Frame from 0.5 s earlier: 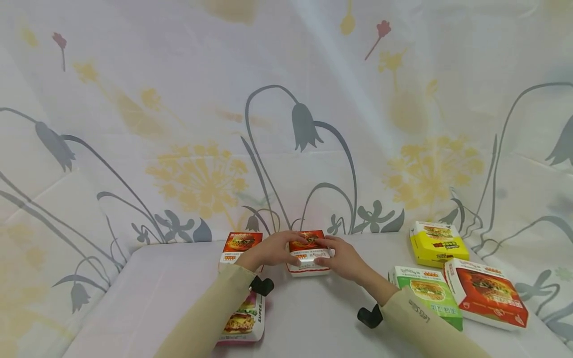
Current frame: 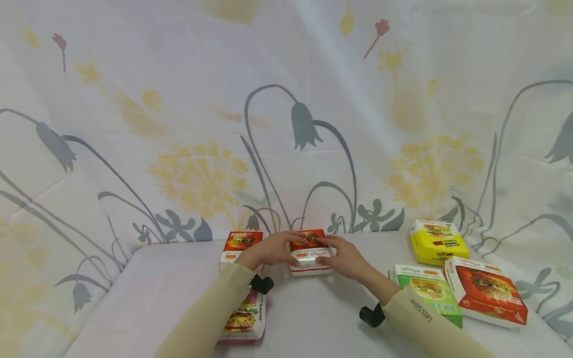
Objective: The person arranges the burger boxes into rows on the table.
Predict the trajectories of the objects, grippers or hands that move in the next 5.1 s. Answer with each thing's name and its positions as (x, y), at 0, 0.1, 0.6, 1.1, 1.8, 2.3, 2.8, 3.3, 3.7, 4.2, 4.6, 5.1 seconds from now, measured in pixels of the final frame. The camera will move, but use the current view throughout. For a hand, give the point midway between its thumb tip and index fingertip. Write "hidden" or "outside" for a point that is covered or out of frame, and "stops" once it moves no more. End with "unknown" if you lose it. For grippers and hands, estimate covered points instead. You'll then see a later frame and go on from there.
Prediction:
green burger box: (424, 291) (424, 291) (424, 291) (424, 291) (423, 296) (412, 300) (400, 303) (381, 307) (360, 310) (335, 312) (330, 312) (329, 311)
left hand: (306, 253) (306, 253) (306, 253) (306, 252) (306, 251) (305, 252) (305, 252) (305, 252) (306, 252) (306, 251) (305, 247) (306, 267)
right hand: (320, 249) (323, 247) (350, 240) (399, 246) (416, 270) (406, 274) (394, 278) (376, 281) (354, 284) (332, 285) (327, 285) (325, 285)

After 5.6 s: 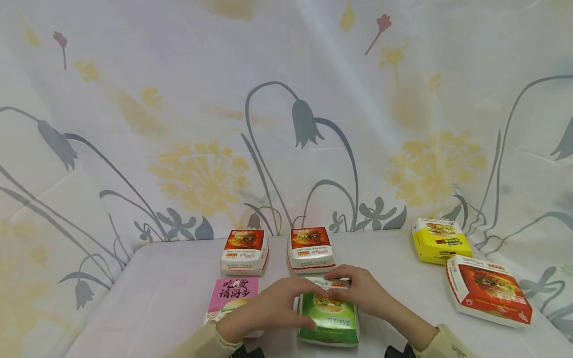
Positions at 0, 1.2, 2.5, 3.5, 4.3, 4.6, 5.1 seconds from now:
left hand: (324, 311) (311, 301) (314, 308) (313, 300) (326, 315) unknown
right hand: (326, 284) (336, 286) (330, 291) (341, 306) (330, 302) (335, 303) (371, 262)

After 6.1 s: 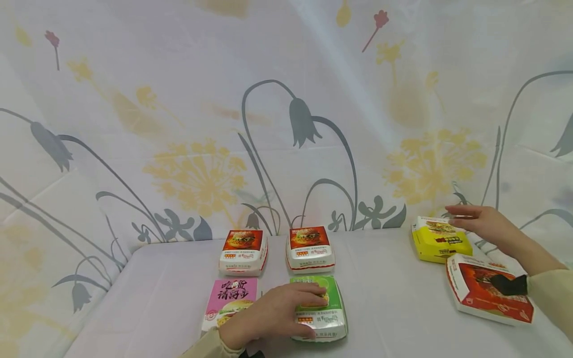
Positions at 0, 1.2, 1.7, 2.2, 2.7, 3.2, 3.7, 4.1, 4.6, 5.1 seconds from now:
yellow burger box: (441, 240) (427, 241) (405, 243) (383, 249) (376, 250) (372, 249) stops
right hand: (448, 214) (437, 230) (414, 232) (393, 237) (386, 237) (384, 237) (383, 237) (380, 229) (382, 238) (388, 246)

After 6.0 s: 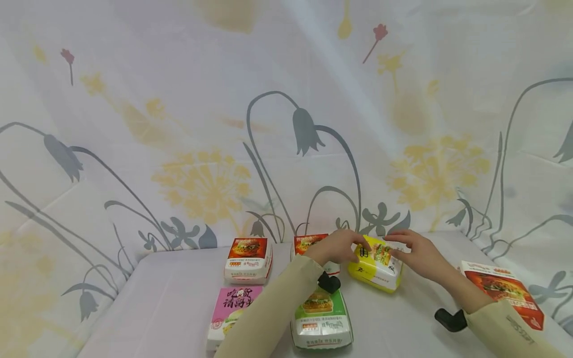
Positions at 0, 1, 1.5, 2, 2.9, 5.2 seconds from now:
yellow burger box: (375, 264) (380, 260) (383, 258) (384, 255) stops
red and white burger box: (501, 295) (501, 295) (501, 295) (501, 295) (501, 295) (479, 300)
left hand: (366, 256) (371, 256) (375, 256) (379, 257) stops
right hand: (388, 245) (386, 252) (393, 256) (394, 255) (428, 248) (484, 279)

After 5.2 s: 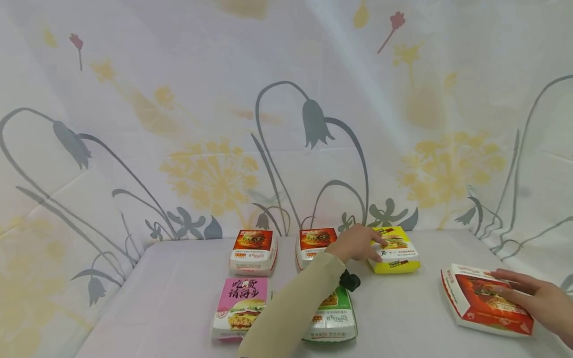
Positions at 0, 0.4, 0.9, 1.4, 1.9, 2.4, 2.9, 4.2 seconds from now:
red and white burger box: (487, 300) (472, 304) (457, 304) (435, 308) (422, 309) (420, 309) stops
left hand: (387, 253) (386, 253) (386, 252) (386, 252) (386, 250) (385, 247) (394, 264) (402, 305)
right hand: (492, 280) (478, 284) (462, 282) (439, 285) (426, 287) stops

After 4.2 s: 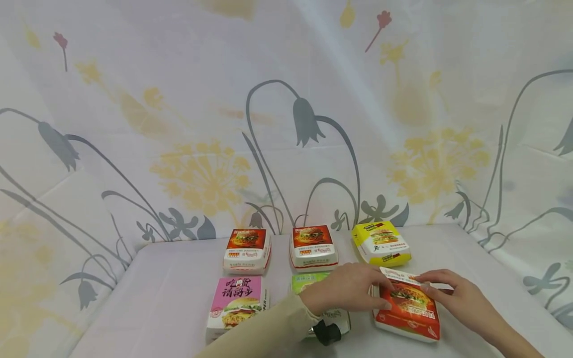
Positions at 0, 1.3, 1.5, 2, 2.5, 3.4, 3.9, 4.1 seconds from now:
left hand: (394, 299) (397, 294) (397, 292) (403, 311) (398, 307) (390, 291) stops
right hand: (417, 282) (402, 277) (402, 277) (406, 278) stops

